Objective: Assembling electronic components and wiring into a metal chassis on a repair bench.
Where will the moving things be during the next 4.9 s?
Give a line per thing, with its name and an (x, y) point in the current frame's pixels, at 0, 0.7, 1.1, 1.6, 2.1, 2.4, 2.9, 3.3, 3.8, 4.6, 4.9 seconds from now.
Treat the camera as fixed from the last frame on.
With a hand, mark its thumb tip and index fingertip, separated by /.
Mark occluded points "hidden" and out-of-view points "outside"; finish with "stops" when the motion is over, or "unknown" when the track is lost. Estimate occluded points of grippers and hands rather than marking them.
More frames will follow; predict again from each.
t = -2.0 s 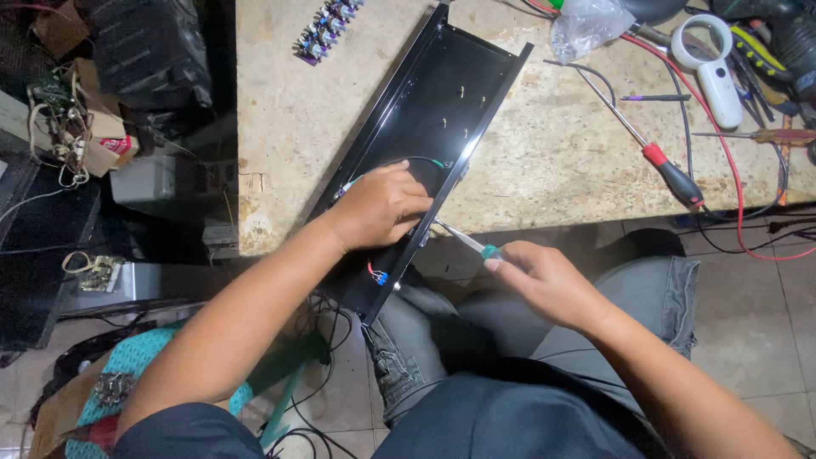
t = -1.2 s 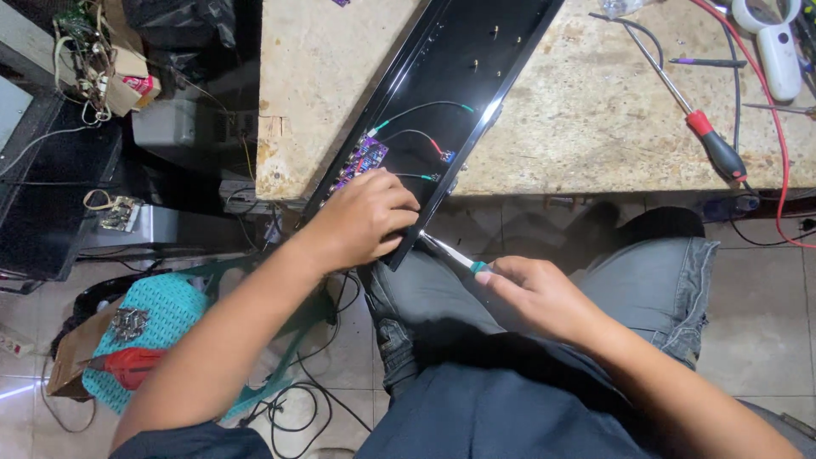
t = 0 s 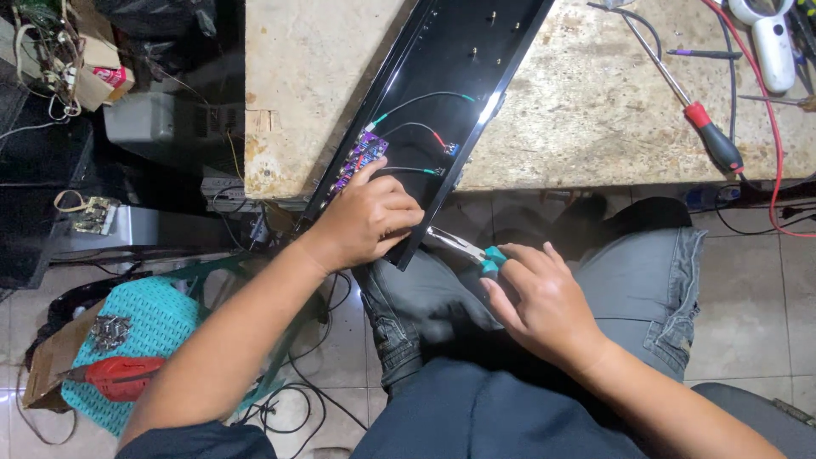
teal-handled needle-nose pliers: (486, 258) (486, 261) (488, 264) (485, 261) (486, 261) (486, 259) (482, 266) (484, 260) (484, 261) (485, 258) (602, 205)
right hand: (484, 287)/(501, 282) (484, 286)/(504, 286) (487, 291)/(510, 295) (484, 287)/(506, 293) (483, 287)/(503, 289) (486, 285)/(503, 284) (480, 290)/(497, 293) (481, 286)/(501, 288) (481, 284)/(496, 279) (489, 276)/(499, 273) (591, 224)/(604, 225)

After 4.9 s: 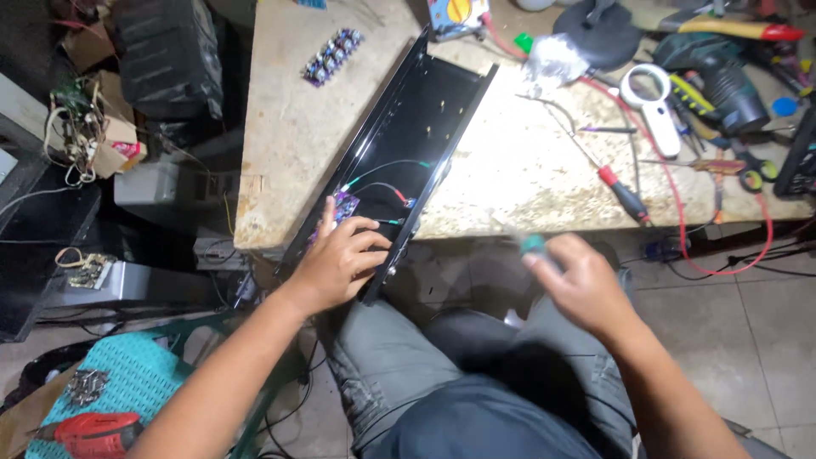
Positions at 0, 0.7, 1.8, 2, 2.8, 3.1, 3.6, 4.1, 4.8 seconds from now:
black metal chassis: (395, 163) (392, 164) (388, 165) (388, 165) (388, 165) (388, 165) (388, 165) (388, 165) (376, 173)
teal-handled needle-nose pliers: (530, 245) (570, 155) stops
purple circuit board with potentiometers: (334, 214) (336, 210) (308, 228) (298, 226) (281, 235) (287, 232) (287, 234) (296, 231) (290, 238)
left hand: (376, 272)/(384, 261) (340, 220)/(343, 207) (325, 243)/(338, 236) (323, 235)/(331, 232) (294, 257)/(288, 257) (289, 230)/(289, 226) (309, 253)/(289, 249) (315, 247)/(305, 251) (303, 259)/(286, 245)
right hand: (530, 263)/(542, 265) (566, 173)/(588, 164) (575, 173)/(586, 166) (573, 174)/(582, 166) (324, 246)/(319, 235) (326, 244)/(325, 237) (320, 240)/(317, 234) (320, 239)/(321, 231) (366, 230)/(350, 198)

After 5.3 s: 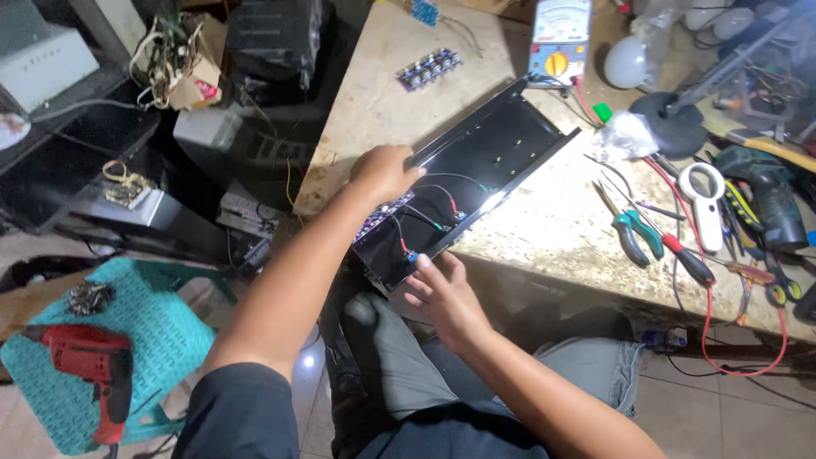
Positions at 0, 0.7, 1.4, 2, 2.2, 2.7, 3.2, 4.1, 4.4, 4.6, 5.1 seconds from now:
black metal chassis: (462, 176) (426, 223) (447, 208) (442, 208) (445, 200) stops
black wire with red sleeves: (399, 232) (399, 232) (399, 232) (399, 232) (519, 219) (524, 220) (530, 228) (526, 221) stops
left hand: (416, 171)/(410, 158) (425, 256)/(406, 253) (474, 245)/(445, 253) (467, 248)/(450, 258) (472, 236)/(450, 254) (502, 244)/(507, 230) (517, 213)/(520, 224) (502, 205)/(517, 213) (509, 203)/(522, 208) (528, 220)/(526, 220) (514, 221)/(515, 213)
right hand: (420, 255)/(445, 256) (551, 280)/(532, 255) (562, 177)/(567, 172) (549, 250)/(551, 250) (548, 250)/(548, 247) (560, 227)/(554, 229) (567, 240)/(562, 231) (547, 238)/(542, 240) (540, 247)/(538, 243) (546, 241)/(545, 234) (544, 232)/(543, 227)

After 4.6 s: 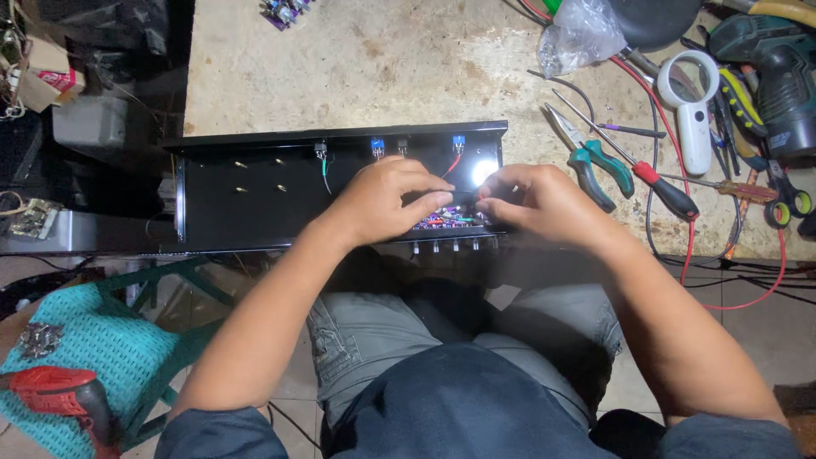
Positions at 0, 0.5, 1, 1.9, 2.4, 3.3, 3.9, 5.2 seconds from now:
black wire with red sleeves: (456, 189) (452, 193) (444, 194) (450, 192) (451, 190) (451, 188) (428, 188) (436, 186)
left hand: (447, 197)/(449, 193) (439, 191)/(440, 180) (431, 195)/(428, 170) (454, 252)/(443, 167) (451, 252)/(437, 165) (453, 253)/(438, 175) (402, 200)/(414, 173) (419, 162)/(420, 166)
right hand: (482, 209)/(481, 199) (474, 204)/(472, 196) (464, 207)/(462, 199) (470, 213)/(470, 207) (474, 212)/(474, 205) (465, 212)/(468, 200) (471, 225)/(468, 217) (450, 205)/(455, 204)

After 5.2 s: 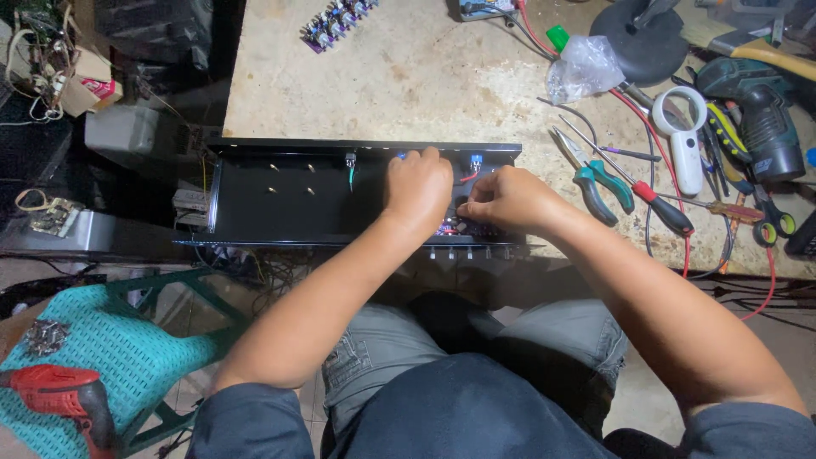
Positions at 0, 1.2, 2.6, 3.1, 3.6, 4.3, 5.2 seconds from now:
black wire with green sleeves: hidden (431, 203) (435, 213) (451, 219) (455, 215) (447, 213) (439, 216)
left hand: (438, 173)/(438, 177) (430, 181)/(437, 182) (415, 215)/(419, 204) (425, 212)/(428, 208) (436, 209)/(432, 199) (431, 213)/(440, 202) (441, 192)/(446, 186)
right hand: (467, 212)/(470, 212) (464, 221)/(460, 219) (516, 228)/(507, 216) (497, 234)/(496, 224) (494, 241)/(492, 229) (470, 240)/(469, 237) (436, 238)/(433, 230)

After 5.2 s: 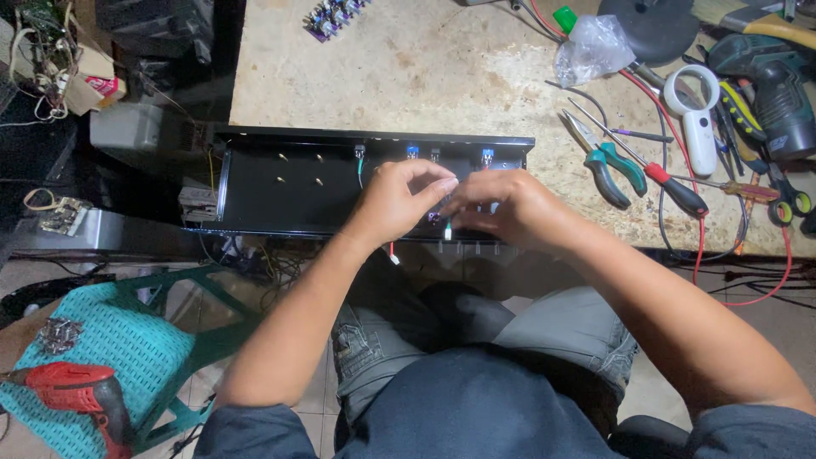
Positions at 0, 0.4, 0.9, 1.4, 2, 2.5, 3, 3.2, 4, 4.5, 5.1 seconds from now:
black wire with green sleeves: (450, 204) (443, 195) (438, 189) (436, 190) (442, 191) (443, 189) (443, 189) (443, 189) (436, 180) stops
left hand: (451, 180)/(455, 173) (427, 225)/(432, 203) (425, 219)/(432, 215) (409, 210)/(415, 208) (431, 220)/(439, 216) (439, 204)/(442, 198) (435, 209)/(438, 201) (434, 208)/(440, 199) (418, 201)/(432, 183) stops
right hand: (447, 226)/(444, 218) (455, 223)/(460, 220) (442, 212)/(442, 209) (447, 211)/(448, 202) (471, 208)/(467, 202) (452, 203)/(455, 199) (447, 208)/(452, 201) (447, 214)/(452, 205) stops

